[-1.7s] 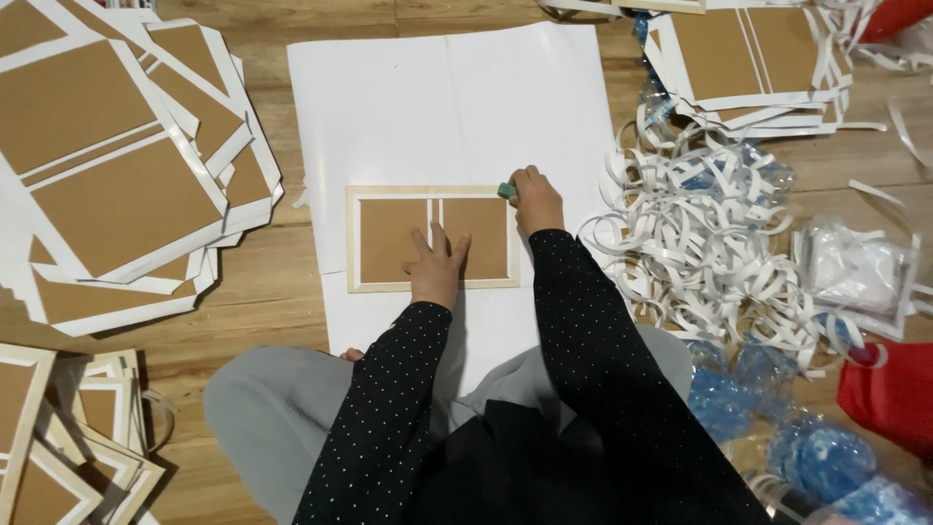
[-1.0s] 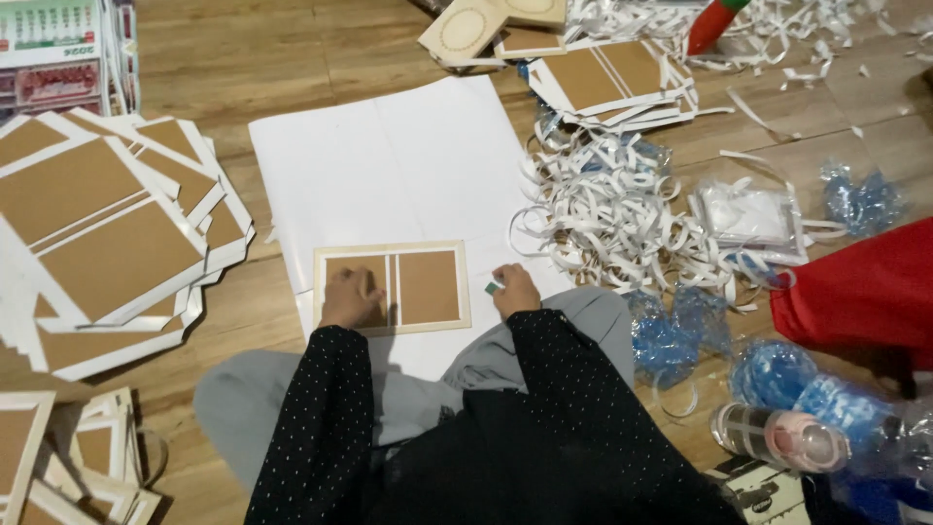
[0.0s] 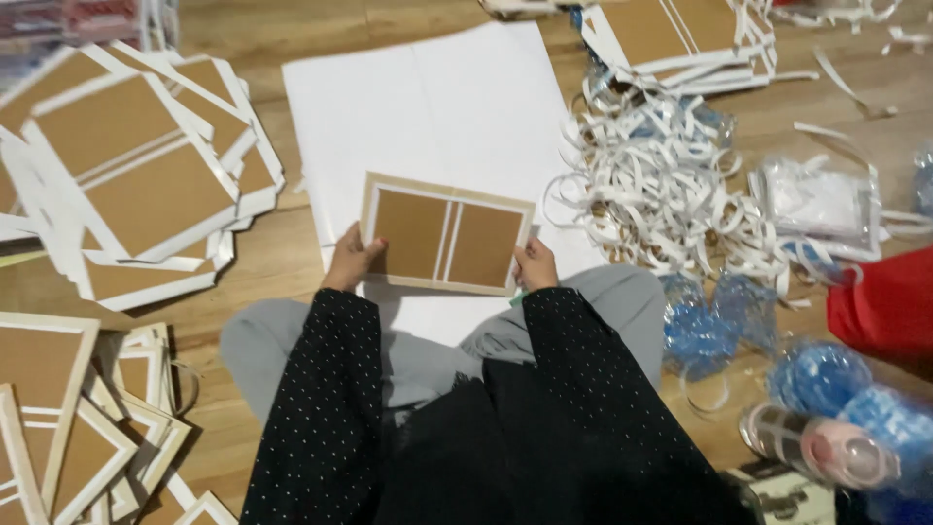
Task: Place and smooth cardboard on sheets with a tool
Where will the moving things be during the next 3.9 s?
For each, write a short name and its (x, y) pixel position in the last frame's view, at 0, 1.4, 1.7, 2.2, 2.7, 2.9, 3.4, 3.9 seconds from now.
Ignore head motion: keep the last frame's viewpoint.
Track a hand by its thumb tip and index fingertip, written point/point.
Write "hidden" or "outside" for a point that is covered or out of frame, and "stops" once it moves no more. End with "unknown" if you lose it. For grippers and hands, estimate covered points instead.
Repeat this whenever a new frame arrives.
brown cardboard cover with cream folded edges: (448, 238) (469, 230) (460, 230) (407, 212) (361, 195) (106, 204) outside outside
small green smoothing tool: (516, 299) (516, 299) (516, 299) (516, 299) (516, 299) (516, 299) (513, 292) (544, 249)
left hand: (387, 242)/(374, 222) (464, 224)/(463, 220) (454, 221)/(455, 220) (396, 205)/(399, 203) (352, 224)/(346, 178) (34, 228)/outside (24, 366)/outside (149, 239)/(112, 248)
right hand: (516, 249)/(514, 246) (530, 245)/(536, 222) (522, 242)/(551, 220) (526, 245)/(556, 218) (516, 249)/(539, 219) (515, 248)/(537, 220) (514, 308)/(521, 289) (561, 266)/(568, 250)

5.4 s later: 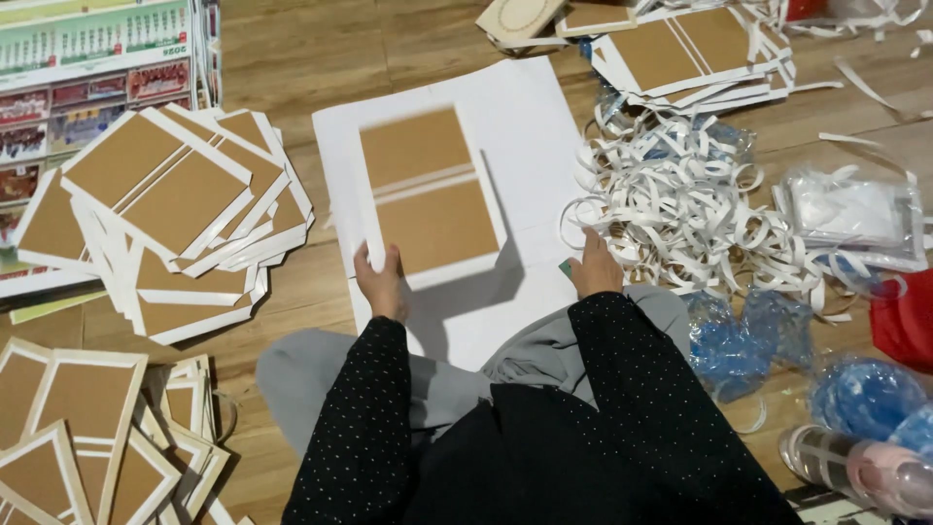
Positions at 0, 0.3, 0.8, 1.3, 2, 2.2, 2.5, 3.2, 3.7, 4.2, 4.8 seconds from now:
brown cardboard cover with white flaps: (426, 184) (443, 231) (440, 225) (440, 225) (440, 225) (440, 225) (442, 228) (467, 265) (470, 259) (478, 279) (480, 294)
white tape backing strip: hidden hidden hidden hidden hidden (495, 223) (598, 120) hidden hidden hidden hidden
left hand: (394, 248)/(365, 245) (455, 298)/(434, 264) (480, 323)/(482, 286) (475, 318)/(480, 283) (475, 320)/(481, 285) (477, 325)/(481, 285) (475, 315)/(481, 285) (466, 297)/(468, 262) (436, 298)/(446, 254) (444, 244)/(471, 204) (453, 269)/(473, 247)
right hand: (573, 259)/(586, 230) (687, 159)/(737, 123) (518, 278)/(511, 274) (514, 270)/(512, 275) (515, 268)/(513, 261) (513, 266)/(509, 264) (649, 120)/(644, 123) (511, 261)/(530, 250) (498, 265)/(522, 253) (501, 247)/(488, 222) (503, 262)/(498, 251)

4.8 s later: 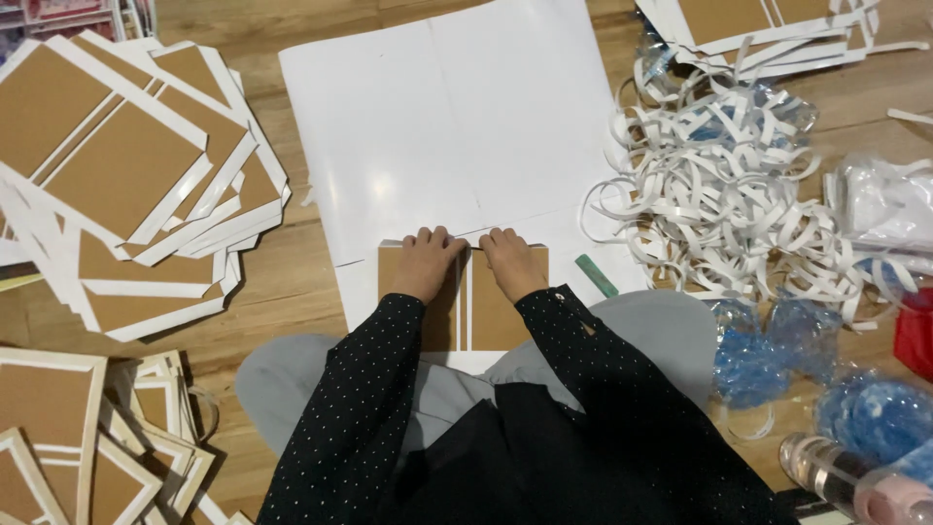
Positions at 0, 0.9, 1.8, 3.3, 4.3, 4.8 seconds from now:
brown cardboard cover with white flaps: (465, 296) (466, 292) (471, 287) (469, 286) (463, 288) (486, 205)
left hand: (435, 270)/(460, 245) (438, 260)/(438, 246) (435, 266)/(419, 235) (409, 281)/(394, 246) (477, 244)/(475, 241) (446, 258)/(443, 246)
right hand: (492, 262)/(488, 249) (511, 256)/(502, 245) (552, 250)/(555, 248) (541, 256)/(536, 246) (603, 242)/(608, 218) (550, 244)/(566, 241)

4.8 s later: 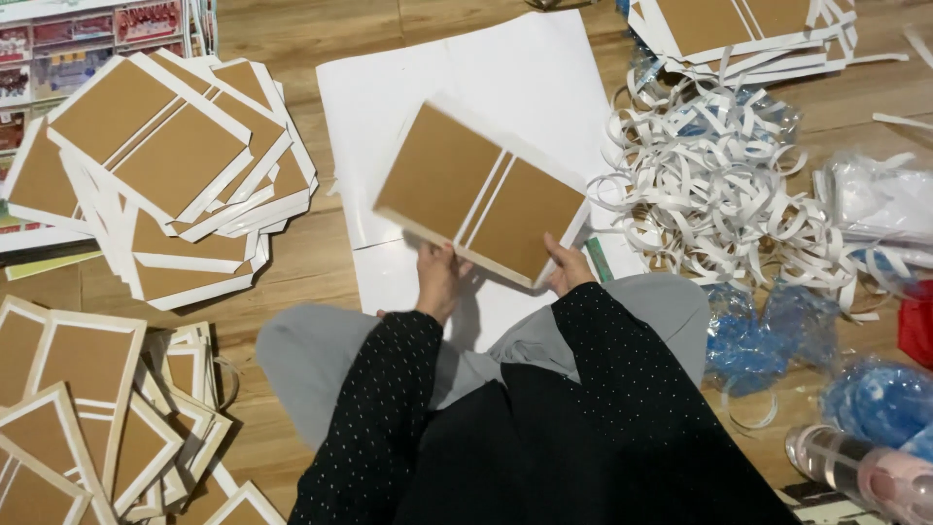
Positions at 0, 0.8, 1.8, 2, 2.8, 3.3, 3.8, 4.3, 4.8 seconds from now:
brown cardboard cover with white flaps: (484, 197) (468, 269) (476, 267) (479, 267) (482, 266) (480, 266) (488, 273) (484, 280) (480, 285)
white tape backing strip: hidden hidden hidden hidden hidden (460, 214) (473, 197) hidden hidden
left hand: (447, 245)/(445, 236) (399, 244)/(393, 234) (411, 237)/(403, 229) (408, 239)/(404, 229) (414, 240)/(407, 232) (412, 240)/(409, 229) (416, 249)/(410, 228) (423, 249)/(418, 234) (442, 255)/(455, 232)
right hand: (537, 222)/(556, 228) (541, 256)/(545, 244) (407, 231)/(405, 234) (409, 228)/(409, 232) (405, 232)/(406, 232) (406, 226)/(412, 227) (487, 175)/(492, 172) (792, 206)/(811, 173) (498, 264)/(491, 228)

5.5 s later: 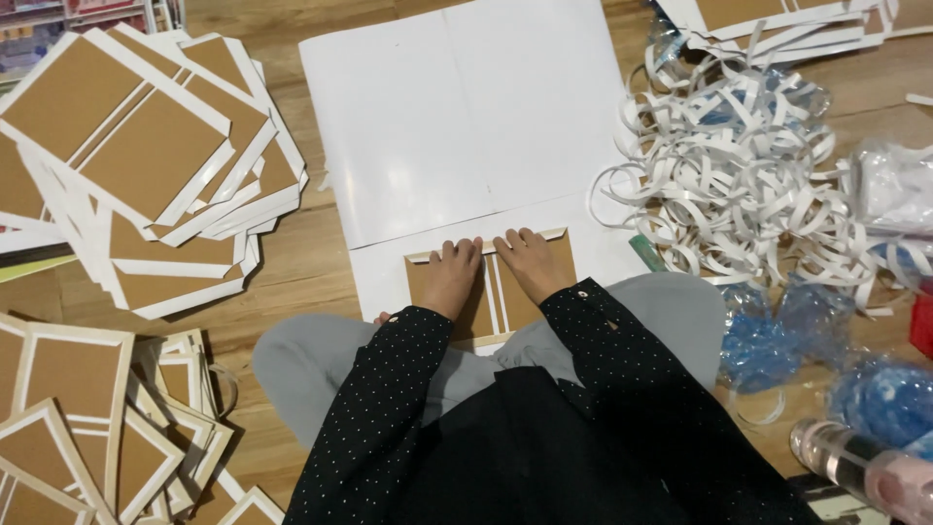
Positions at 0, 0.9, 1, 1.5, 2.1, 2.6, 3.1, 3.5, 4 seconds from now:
brown cardboard cover with white flaps: (493, 289) (489, 283) (489, 282) (487, 284) (480, 274) (481, 267) (476, 265) (482, 278) (492, 261)
small green smoothing tool: (647, 254) (647, 254) (647, 254) (639, 240) (588, 230) (490, 213) (587, 201) (612, 239) (612, 239)
left hand: (460, 267)/(477, 244) (395, 287)/(398, 250) (399, 286)/(399, 250) (451, 262)/(450, 234) (485, 301)/(459, 241) (476, 289)/(454, 238) (478, 295)/(451, 236) (471, 306)/(467, 250) (476, 284)/(458, 225)
right hand: (508, 256)/(497, 242) (545, 248)/(545, 226) (550, 246)/(551, 225) (598, 243)/(600, 237) (590, 238)/(599, 228) (501, 224)/(500, 216) (587, 212)/(599, 203) (532, 237)/(534, 227) (554, 227)/(560, 221)

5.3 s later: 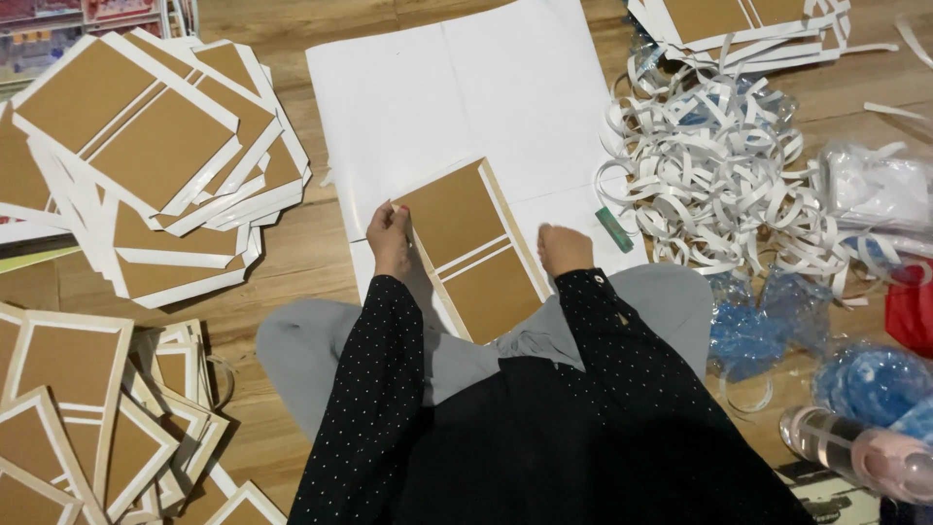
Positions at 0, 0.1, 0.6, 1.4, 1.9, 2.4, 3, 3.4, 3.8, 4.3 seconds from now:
brown cardboard cover with white flaps: (472, 257) (477, 257) (480, 247) (490, 254) (499, 253) (500, 244) (496, 227) (489, 224) (493, 227) (485, 257)
white tape backing strip: hidden hidden hidden (610, 125) (584, 113) stops
left hand: (403, 208)/(397, 201) (408, 210)/(398, 199) (427, 197)/(417, 179) (433, 205)/(423, 184) (441, 201)/(443, 176) (455, 192)/(461, 167) (461, 179)/(472, 155) (450, 183)/(449, 159) (440, 193)/(435, 171) (452, 191)/(434, 191)
right hand: (542, 252)/(545, 248) (513, 222)/(512, 216) (433, 179)/(431, 181) (636, 108)/(632, 107) (511, 188)/(500, 154) (511, 181)/(497, 159) (502, 170)/(489, 156) (502, 169)/(497, 146) (534, 165)/(531, 143) (539, 271)/(538, 249)

